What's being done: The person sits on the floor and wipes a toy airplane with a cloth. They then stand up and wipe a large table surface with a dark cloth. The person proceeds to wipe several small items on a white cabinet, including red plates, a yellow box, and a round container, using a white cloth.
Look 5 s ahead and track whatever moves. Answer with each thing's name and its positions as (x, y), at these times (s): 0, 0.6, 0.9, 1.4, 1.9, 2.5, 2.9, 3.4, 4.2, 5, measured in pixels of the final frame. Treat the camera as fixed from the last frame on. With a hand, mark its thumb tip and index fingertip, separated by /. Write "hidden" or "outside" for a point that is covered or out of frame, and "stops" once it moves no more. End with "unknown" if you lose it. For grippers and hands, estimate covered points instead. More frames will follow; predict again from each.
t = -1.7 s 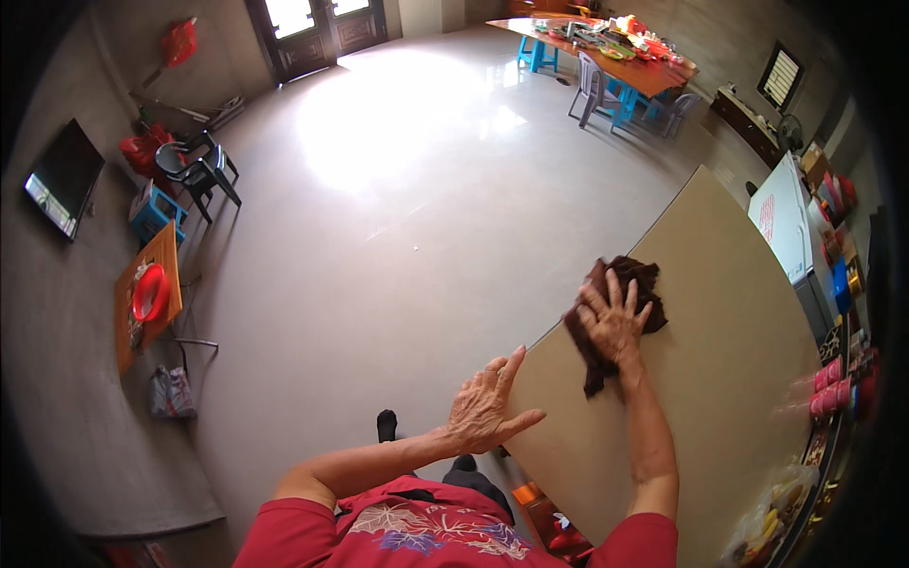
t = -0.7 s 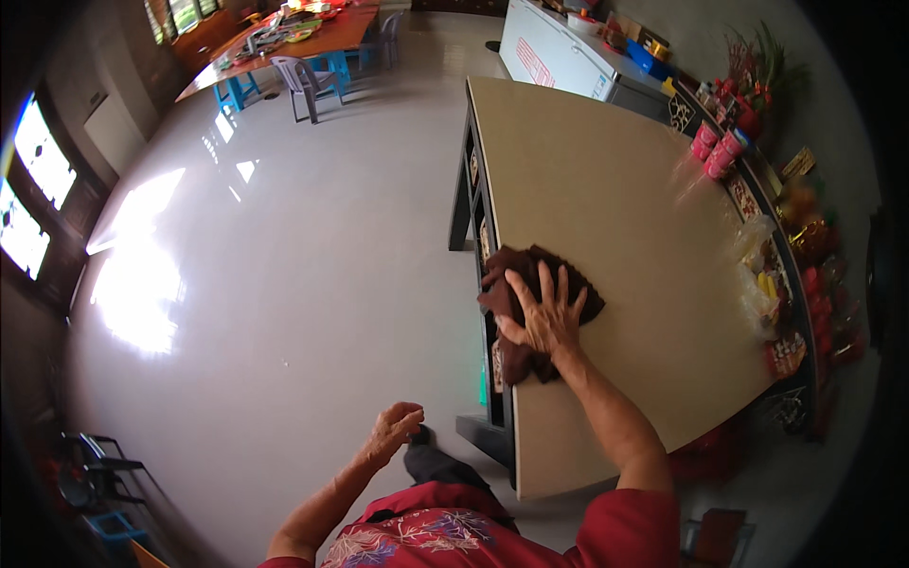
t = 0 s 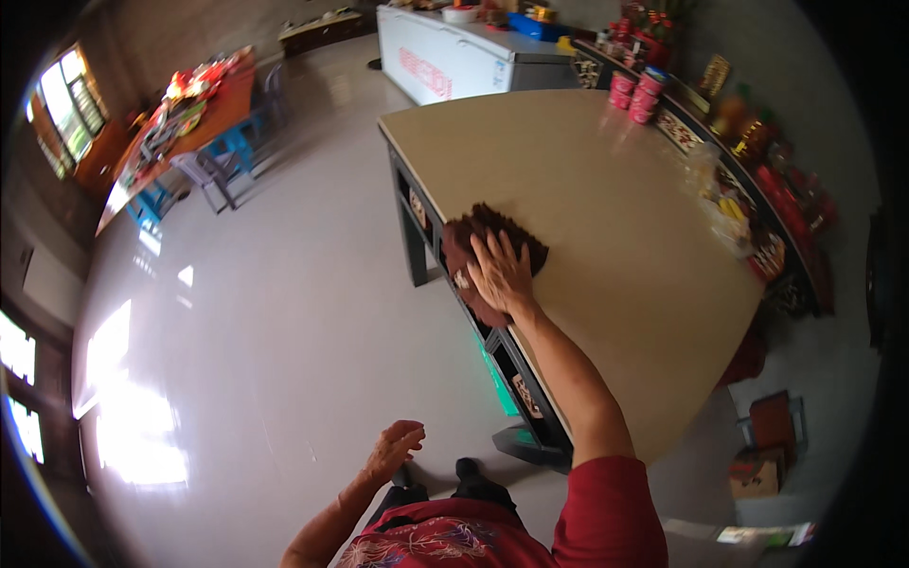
dark brown cloth: (490, 260) (557, 348) (572, 276) (640, 234) (516, 247) (620, 231) (685, 255) (584, 177) (678, 306) (619, 181)
left hand: (420, 433)/(421, 428) (429, 319)/(428, 304) (478, 239)/(478, 209) (488, 245)/(495, 210) (493, 234)/(498, 193) (478, 228)/(480, 206) (473, 233)/(475, 210) (475, 233)/(479, 212) (474, 232)/(482, 209) (476, 243)/(485, 215)
right hand: (473, 267)/(480, 237) (545, 359)/(545, 325) (573, 270)/(578, 245) (626, 219)/(641, 208) (487, 269)/(493, 235) (612, 228)/(626, 210) (680, 240)/(696, 239) (558, 186)/(568, 161) (678, 290)/(697, 290) (600, 171)/(617, 164)

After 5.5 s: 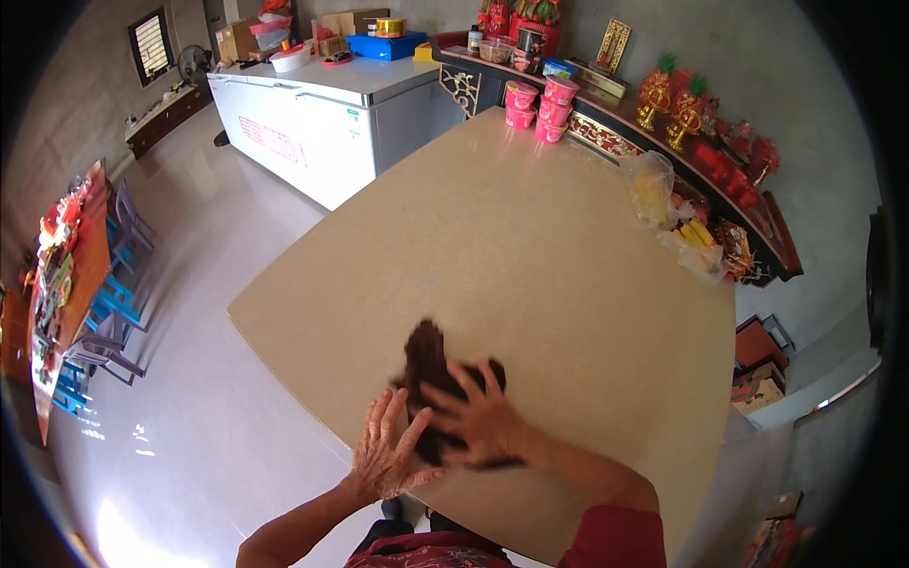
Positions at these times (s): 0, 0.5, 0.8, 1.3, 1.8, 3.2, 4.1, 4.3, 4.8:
dark brown cloth: (449, 395) (493, 366) (470, 253) (406, 273) (469, 468) (327, 279) (424, 437) (500, 482) (654, 520)
left hand: (445, 473)/(430, 411) (452, 480)/(443, 421) (451, 481)/(436, 422) (452, 480)/(431, 418) (443, 468)/(428, 414) (414, 425)/(381, 368) (398, 431)/(374, 389) (412, 423)/(398, 387) (434, 437)/(429, 392)
right hand: (445, 451)/(421, 410) (480, 384)/(463, 344) (444, 255)/(450, 220) (390, 281)/(378, 252) (452, 483)/(431, 459) (308, 288)/(291, 265) (403, 461)/(385, 434) (494, 499)/(488, 470) (644, 507)/(672, 493)

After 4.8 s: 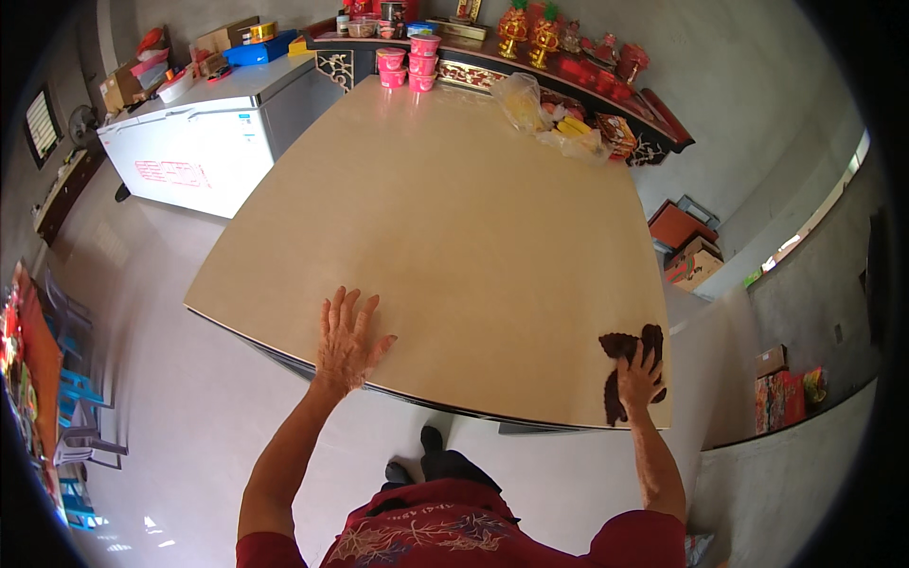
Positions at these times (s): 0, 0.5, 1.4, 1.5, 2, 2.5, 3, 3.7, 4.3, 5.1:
dark brown cloth: (633, 369) (382, 298) (625, 276) (627, 281) (485, 245) (431, 348) (637, 393) (441, 355) (290, 264) (231, 279)
left hand: (394, 339)/(375, 299) (401, 350)/(373, 294) (390, 356)/(358, 314) (390, 356)/(359, 314) (398, 355)/(371, 296) (380, 333)/(361, 284) (390, 348)/(368, 298) (345, 341)/(329, 302) (208, 291)/(211, 286) (177, 293)/(191, 290)
right hand: (617, 360)/(637, 341) (367, 320)/(349, 291) (619, 266)/(630, 251) (624, 271)/(635, 256) (459, 248)/(466, 222) (414, 360)/(413, 329) (633, 401)/(645, 376) (434, 389)/(406, 361) (279, 268)/(265, 247) (206, 290)/(210, 280)

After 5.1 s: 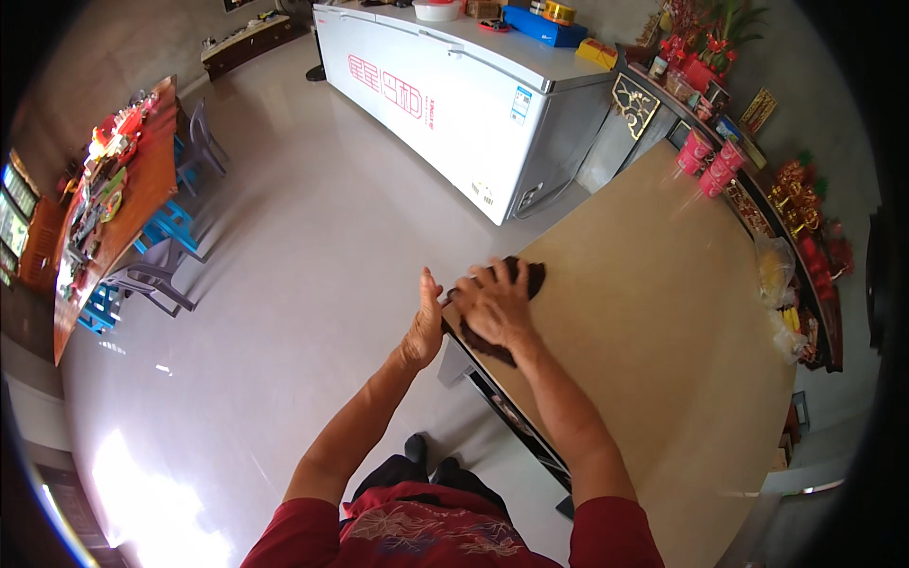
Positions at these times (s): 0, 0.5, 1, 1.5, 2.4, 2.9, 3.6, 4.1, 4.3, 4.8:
dark brown cloth: (497, 304) (538, 396) (541, 341) (581, 270) (604, 260) (656, 240) (614, 265) (681, 266) (696, 275) (719, 275)
left hand: (423, 282)/(422, 270) (447, 309)/(430, 291) (474, 338)/(474, 285) (455, 350)/(484, 297) (452, 249)/(465, 250) (477, 196)/(488, 200) (588, 175)/(597, 175) (645, 187)/(655, 181) (650, 192)/(662, 182) (647, 199)/(663, 190)
right hand: (459, 296)/(466, 285) (528, 427)/(526, 396) (522, 338)/(538, 305) (574, 266)/(592, 251) (595, 236)/(631, 248) (660, 228)/(677, 232) (592, 245)/(629, 265) (676, 250)/(699, 260) (694, 260)/(714, 269) (718, 265)/(731, 270)

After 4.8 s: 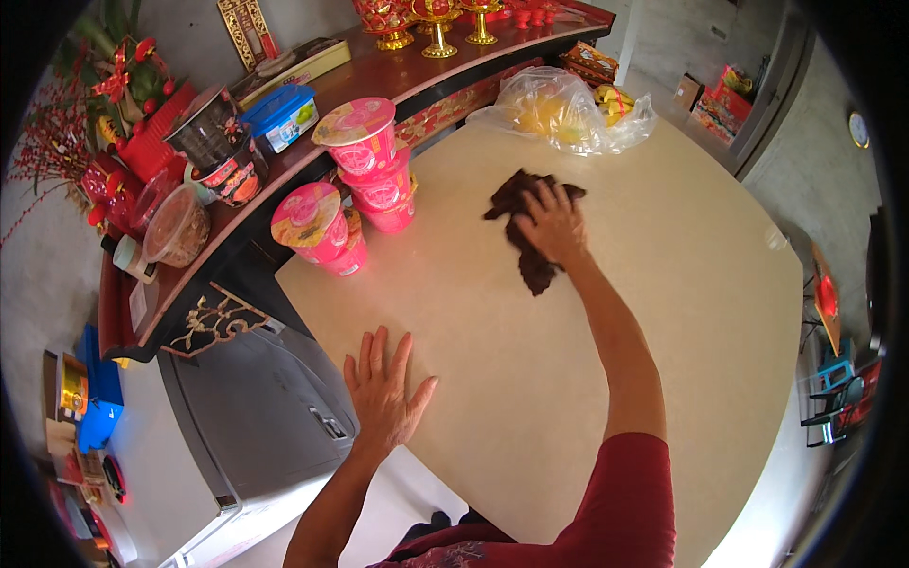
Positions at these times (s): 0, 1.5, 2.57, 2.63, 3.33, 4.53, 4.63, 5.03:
dark brown cloth: (534, 223) (461, 173) (350, 314) (343, 313) (339, 301) (604, 492) (633, 498) (569, 440)
left hand: (433, 382)/(406, 338) (438, 394)/(412, 350) (397, 414)/(376, 394) (392, 421)/(375, 404) (404, 503)/(400, 488) (463, 554)/(465, 541) (461, 553)/(464, 540) (439, 541)/(442, 527)
right hand: (518, 221)/(523, 194) (449, 168)/(433, 150) (351, 324)/(329, 312) (339, 316)/(319, 306) (345, 299)/(316, 276) (604, 532)/(616, 505) (627, 534)/(636, 510) (575, 452)/(575, 429)

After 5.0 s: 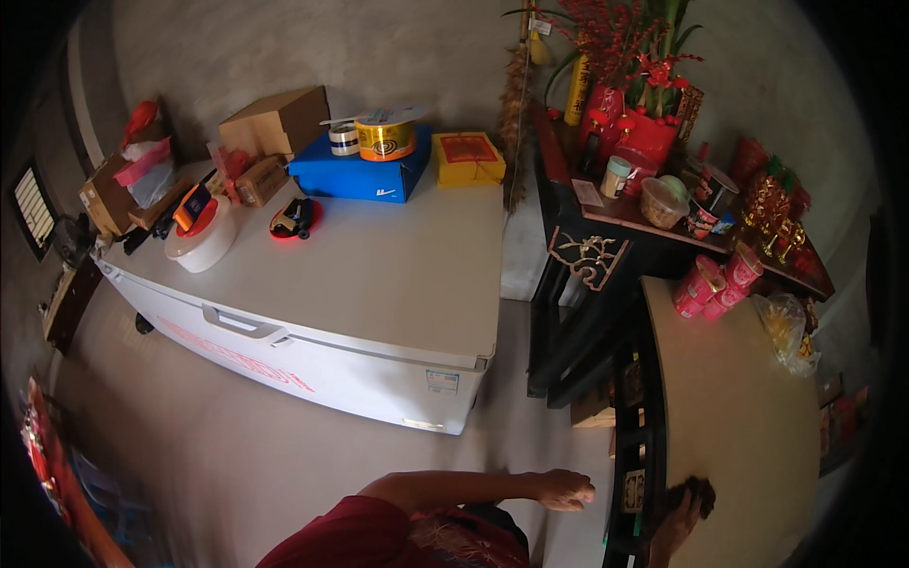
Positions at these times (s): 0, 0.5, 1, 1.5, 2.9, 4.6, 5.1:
dark brown cloth: (686, 504) (668, 380) (653, 325) (665, 462) outside hidden hidden
white cloth: hidden hidden hidden outside outside (528, 444) (443, 288)
left hand: (579, 514)/(590, 505) (571, 477)/(576, 468) (539, 471)/(546, 459) (547, 508)/(556, 498) outside (507, 440)/(517, 429) (349, 262)/(349, 269)
right hand: (681, 516)/(696, 498) (653, 394)/(657, 371) (635, 359)/(634, 351) (651, 482)/(654, 465) outside/(748, 567) (572, 449)/(579, 419) (480, 292)/(491, 264)

